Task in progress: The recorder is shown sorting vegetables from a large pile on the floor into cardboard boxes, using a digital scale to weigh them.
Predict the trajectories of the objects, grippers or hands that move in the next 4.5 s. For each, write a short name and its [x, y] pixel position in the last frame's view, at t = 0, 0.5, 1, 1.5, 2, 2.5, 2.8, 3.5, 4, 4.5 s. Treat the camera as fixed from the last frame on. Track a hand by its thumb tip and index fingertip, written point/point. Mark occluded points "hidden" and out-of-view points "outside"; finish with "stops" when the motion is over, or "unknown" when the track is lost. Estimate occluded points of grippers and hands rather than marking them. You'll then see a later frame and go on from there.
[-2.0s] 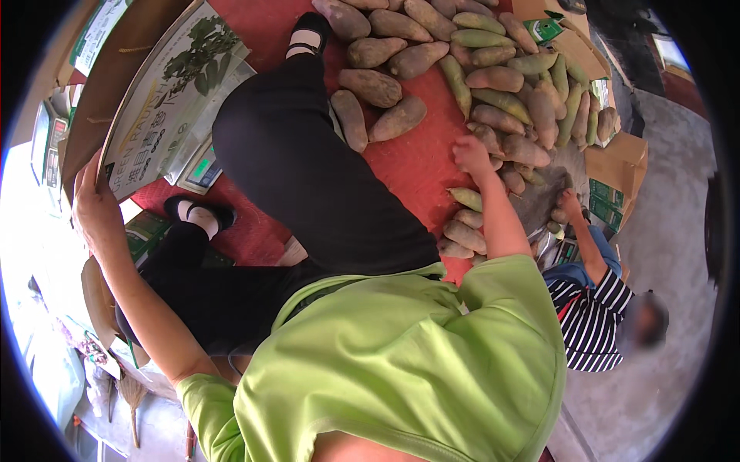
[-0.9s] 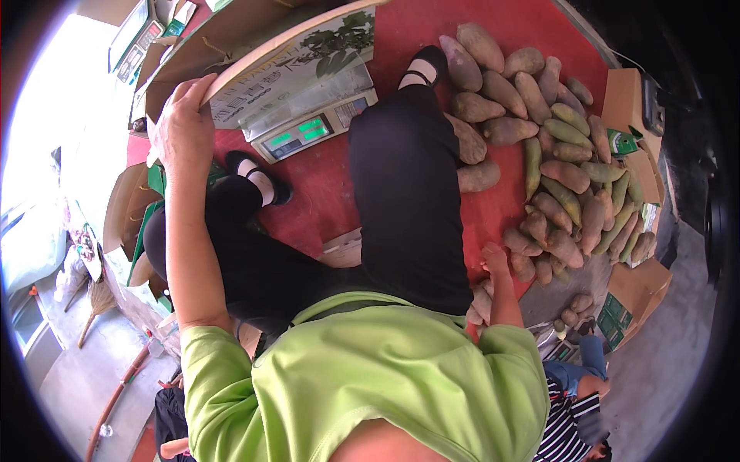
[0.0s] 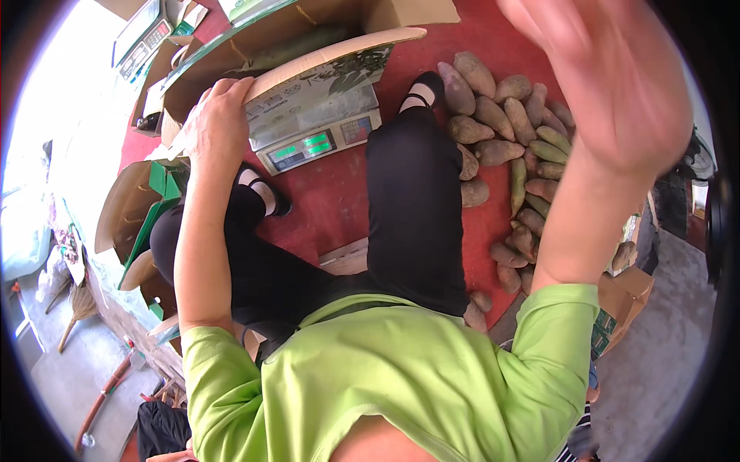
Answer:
green and white printed cardboard radish box: [295, 64] [297, 69] [299, 76] [293, 83] [296, 70] [292, 72] [297, 68] [303, 69] [295, 61] [291, 64]
long brown radish: hidden hidden hidden hidden [456, 319] [462, 300] [465, 287] [473, 252] [531, 43] [331, 34]
left hand: [235, 100]/[248, 80] [231, 103]/[241, 84] [232, 99]/[240, 82] [220, 93]/[224, 76] [215, 89]/[214, 75] [213, 90]/[212, 75] [217, 89]/[214, 74] [233, 103]/[240, 82] [238, 100]/[246, 82] [240, 94]/[243, 79]
right hand: [608, 6]/outside [439, 32]/[430, 14] [485, 246]/[483, 240] [475, 286]/[474, 286] [470, 306]/[472, 295] [448, 311]/[450, 299] [444, 317]/[447, 310] [476, 259]/[486, 243] [570, 83]/[592, 61] [438, 16]/outside

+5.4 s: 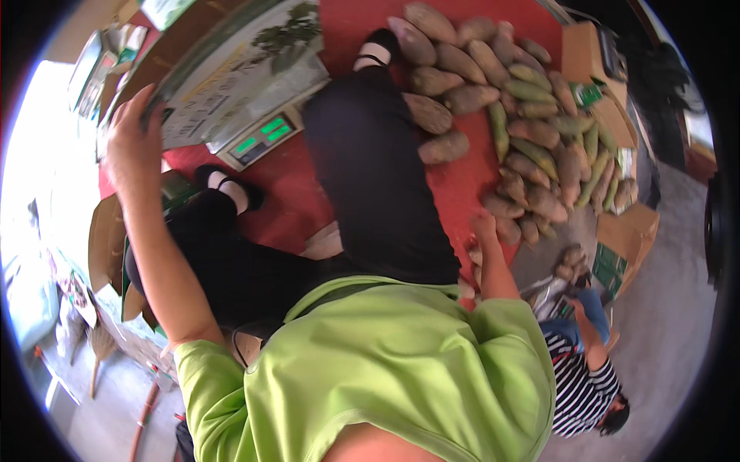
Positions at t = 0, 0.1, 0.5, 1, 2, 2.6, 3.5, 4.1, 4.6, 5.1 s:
green and white printed cardboard radish box: [225, 69] [210, 78] [221, 64] [207, 67] [221, 64] [198, 68] [190, 74] [198, 75] [191, 83] [195, 79]
plump brown radish: [475, 254] [475, 254] [475, 254] [472, 249] [462, 199] [450, 17] [153, 55] stops
left hand: [154, 106]/[145, 90] [143, 115]/[135, 98] [137, 115]/[128, 102] [124, 122]/[114, 113] [155, 118]/[150, 109] [171, 124]/[164, 107] [165, 117]/[156, 101] [157, 118]/[149, 106] [160, 124]/[154, 118] [168, 128]/[160, 119]
right hand: [470, 213]/[470, 209] [470, 210]/[470, 205] [481, 224]/[481, 220] [452, 241]/[466, 238] [466, 201]/[468, 196] [476, 55]/[466, 39] outside outside outside outside

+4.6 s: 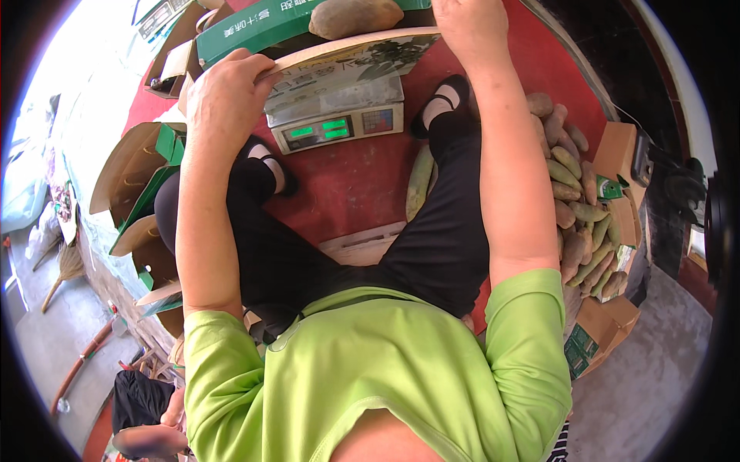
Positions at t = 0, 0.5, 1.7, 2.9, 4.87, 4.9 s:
green and white printed cardboard radish box: [330, 52] [326, 50] [331, 50] [352, 42] [350, 36] [346, 33]
left hand: [274, 72]/[267, 63] [280, 81]/[274, 66] [262, 59]/[255, 38] [236, 62]/[237, 41] [252, 67]/[248, 55] [254, 67]/[251, 57]
right hand: outside outside outside [454, 220]/[453, 222] [517, 230]/[531, 217] [519, 222]/[534, 208]

